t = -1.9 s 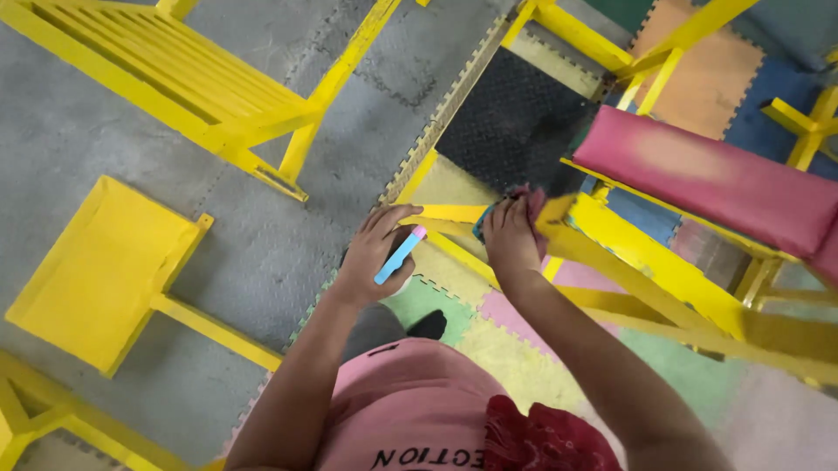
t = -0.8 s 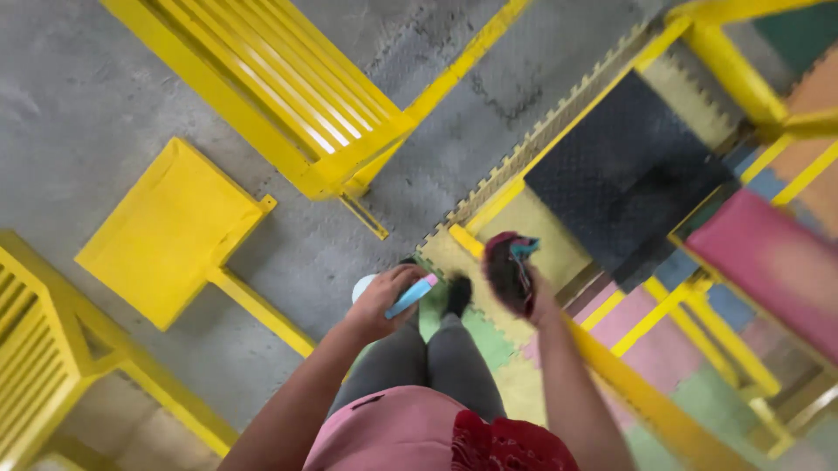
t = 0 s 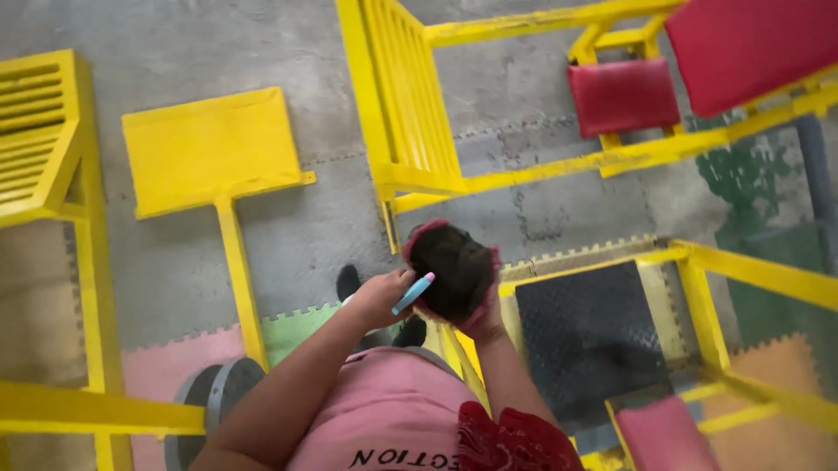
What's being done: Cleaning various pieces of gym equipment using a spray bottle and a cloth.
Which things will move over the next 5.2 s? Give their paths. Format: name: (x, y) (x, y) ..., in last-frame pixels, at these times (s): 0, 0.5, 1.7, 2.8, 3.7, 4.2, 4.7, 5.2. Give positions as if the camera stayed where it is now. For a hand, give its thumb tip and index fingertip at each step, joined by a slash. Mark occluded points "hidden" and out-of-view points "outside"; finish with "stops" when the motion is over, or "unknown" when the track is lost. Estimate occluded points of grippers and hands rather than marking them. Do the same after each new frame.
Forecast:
white spray bottle with blue and pink trigger: (409, 296) (345, 227) (277, 126) (300, 41) (320, 36) outside outside outside
teal, pink and dark cleaning cloth: (452, 271) (394, 206) (367, 121) (348, 5) (372, 4) (432, 203) (386, 29) (416, 139)
left hand: (410, 310)/(412, 283) (362, 236)/(366, 215) (285, 131)/(292, 112) (310, 54)/(324, 34) (323, 46)/(336, 26) (335, 3)/outside outside outside
right hand: (501, 253)/(446, 239) (420, 210)/(383, 205) (356, 152)/(363, 113) (346, 33)/outside (360, 10)/(381, 4) (423, 195)/(437, 197) (375, 22)/(391, 30) (402, 127)/(420, 136)

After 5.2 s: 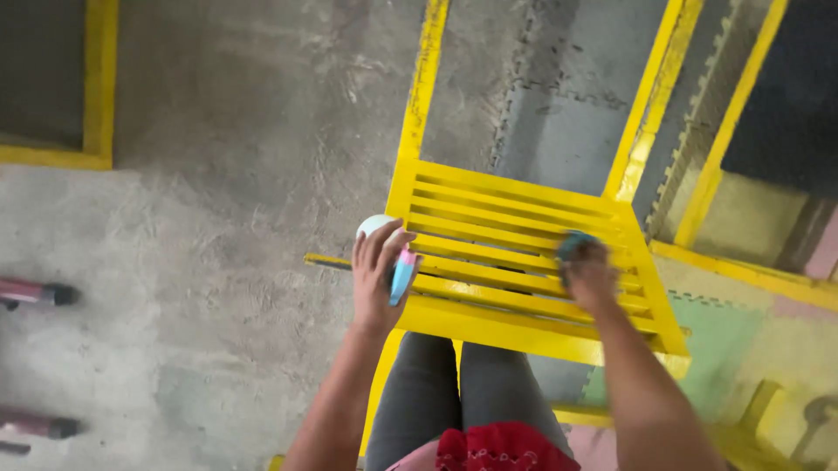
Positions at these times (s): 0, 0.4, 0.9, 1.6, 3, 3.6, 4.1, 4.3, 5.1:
white spray bottle with blue and pink trigger: (389, 255) (431, 241) (429, 238) (427, 231) (427, 242) (304, 279) (318, 280) (316, 278) (322, 335)
teal, pink and dark cleaning cloth: (580, 258) (464, 218) (584, 237) (429, 187) (635, 280) (383, 267) (405, 171) (409, 161) (369, 294)
left hand: (417, 261)/(408, 236) (451, 270)/(450, 237) (450, 274)/(458, 254) (454, 261)/(453, 251) (440, 279)/(448, 247) (313, 273)/(296, 243) (338, 287)/(329, 253) (336, 282)/(323, 252) (334, 331)/(322, 297)
right hand: (558, 268)/(568, 244) (459, 235)/(460, 220) (571, 244)/(574, 227) (424, 203)/(425, 177) (609, 282)/(620, 265) (380, 287)/(371, 262) (396, 183)/(396, 169) (397, 177)/(399, 166) (364, 282)/(382, 302)

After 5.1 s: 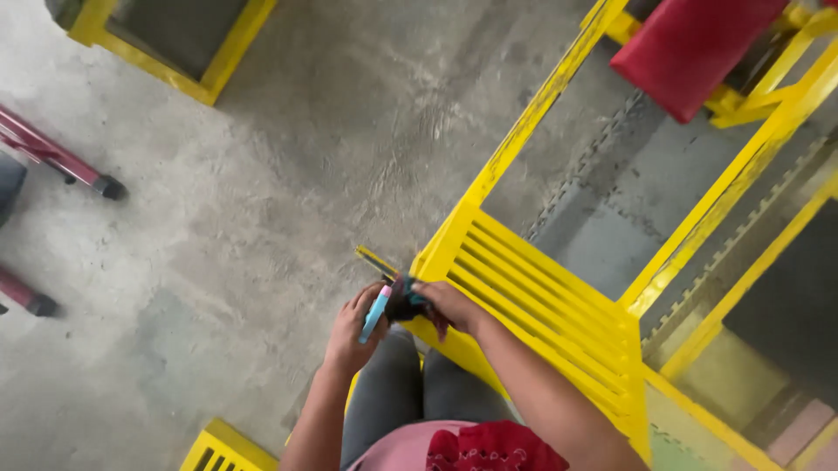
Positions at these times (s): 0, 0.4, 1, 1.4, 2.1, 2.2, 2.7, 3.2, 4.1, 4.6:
white spray bottle with blue and pink trigger: (375, 315) (377, 304) (211, 234) (124, 206) (190, 93) (217, 61) outside outside (515, 15) (562, 21)
teal, pink and dark cleaning cloth: (411, 300) (403, 276) (247, 216) (175, 178) (238, 60) (271, 33) outside outside (461, 171) (477, 190)
left hand: (385, 316)/(387, 286) (384, 315)/(387, 288) (216, 245)/(230, 224) (141, 205)/(156, 178) (210, 96)/(228, 71) (237, 66)/(256, 40) outside outside (503, 34)/(522, 53) (556, 26)/(572, 41)
right hand: (412, 289)/(418, 311) (433, 264)/(400, 261) (279, 220)/(254, 214) (204, 179)/(175, 177) (268, 56)/(232, 54) (301, 34)/(271, 30) outside outside (462, 175)/(464, 178) (475, 165)/(487, 195)

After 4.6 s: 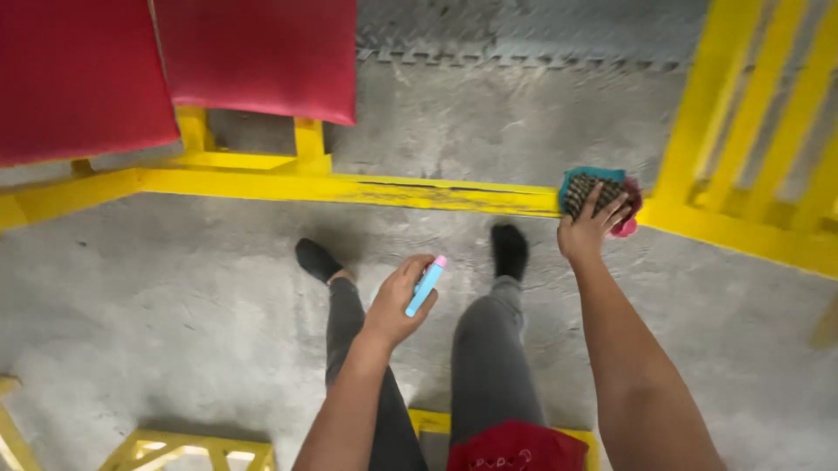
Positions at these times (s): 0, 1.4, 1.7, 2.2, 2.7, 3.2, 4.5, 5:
white spray bottle with blue and pink trigger: (423, 288) (280, 283) (451, 277) (506, 273) (277, 323) outside outside outside
teal, pink and dark cleaning cloth: (600, 199) (328, 189) (495, 198) (608, 198) (352, 259) (54, 352) outside outside
left hand: (433, 291)/(431, 257) (292, 285)/(288, 254) (461, 286)/(468, 252) (522, 283)/(532, 251) (309, 316)/(302, 285) (26, 399)/(15, 384) outside outside
right hand: (563, 215)/(599, 182) (314, 198)/(325, 181) (486, 208)/(493, 194) (579, 224)/(598, 194) (378, 248)/(355, 253) (79, 349)/(54, 344) outside outside

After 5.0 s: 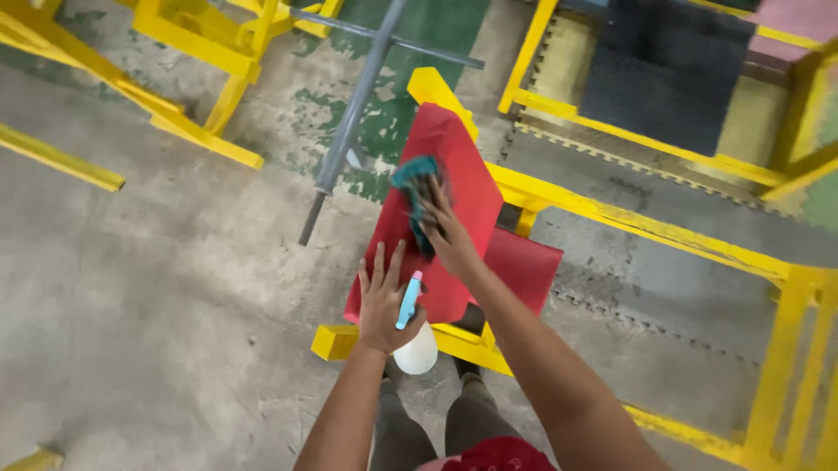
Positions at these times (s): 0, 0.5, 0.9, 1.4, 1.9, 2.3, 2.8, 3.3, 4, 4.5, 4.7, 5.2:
white spray bottle with blue and pink trigger: (414, 335) (358, 310) (352, 290) (351, 296) (352, 295) (351, 295) (330, 292) (332, 290) (335, 292) (345, 299) stops
teal, pink and dark cleaning cloth: (423, 196) (390, 246) (451, 281) (424, 205) (485, 169) (528, 272) (388, 257) (435, 310) (502, 331) (545, 244) (553, 195) (404, 139)
left hand: (419, 308)/(418, 288) (352, 268)/(353, 242) (343, 248)/(316, 214) (344, 257)/(307, 224) (350, 254)/(308, 221) (344, 257)/(305, 223) (313, 261)/(314, 226) (315, 258)/(318, 225) (324, 258)/(320, 231) (342, 258)/(333, 231) (344, 262)/(337, 233) (350, 265)/(320, 228)
right hand: (425, 224)/(419, 200) (380, 270)/(387, 244) (442, 303)/(445, 276) (410, 235)/(413, 199) (473, 188)/(476, 161) (502, 277)/(528, 263) (377, 290)/(377, 262) (420, 304)/(449, 314) (480, 325)/(510, 328) (539, 254)/(558, 243) (547, 207)/(567, 193) (393, 144)/(388, 130)

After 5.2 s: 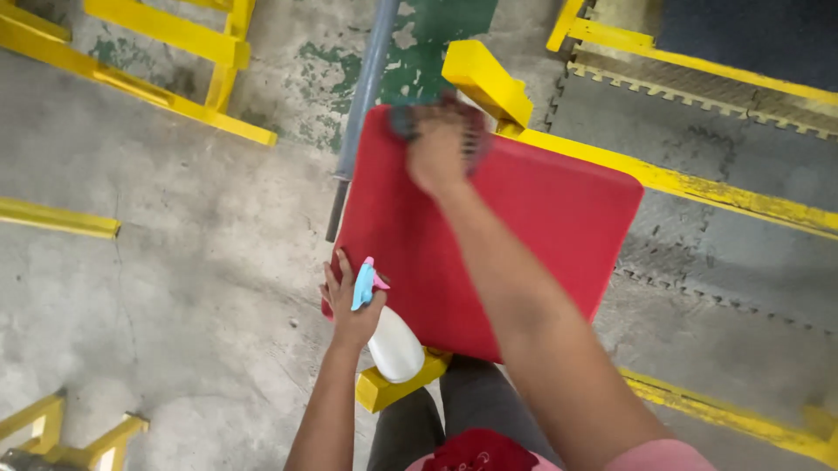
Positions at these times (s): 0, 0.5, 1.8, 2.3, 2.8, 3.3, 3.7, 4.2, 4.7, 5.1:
white spray bottle with blue and pink trigger: (389, 334) (386, 333) (305, 350) (317, 365) (371, 418) outside (321, 457) (295, 439) (307, 448) outside
teal, pink and dark cleaning cloth: (439, 131) (500, 154) (497, 329) (441, 327) (474, 368) (441, 386) (392, 373) (426, 367) (367, 406) (398, 372)
red padded pivoting backrest: (478, 235) (474, 237) (449, 260) (453, 254) (465, 272) (460, 305) stops
left hand: (385, 293)/(346, 252) (381, 289)/(342, 251) (313, 355)/(324, 334) (334, 361)/(341, 336) (407, 436)/(416, 419) outside/(332, 455) (330, 465)/(340, 439) (306, 449)/(317, 426) (318, 456)/(332, 436) outside
right hand: (424, 139)/(417, 120) (498, 192)/(490, 158) (481, 353)/(487, 335) (436, 355)/(439, 329) (467, 381)/(463, 365) (434, 398)/(437, 379) (392, 399)/(396, 377) (430, 378)/(439, 353) (371, 438)/(359, 418) (395, 398)/(399, 384)

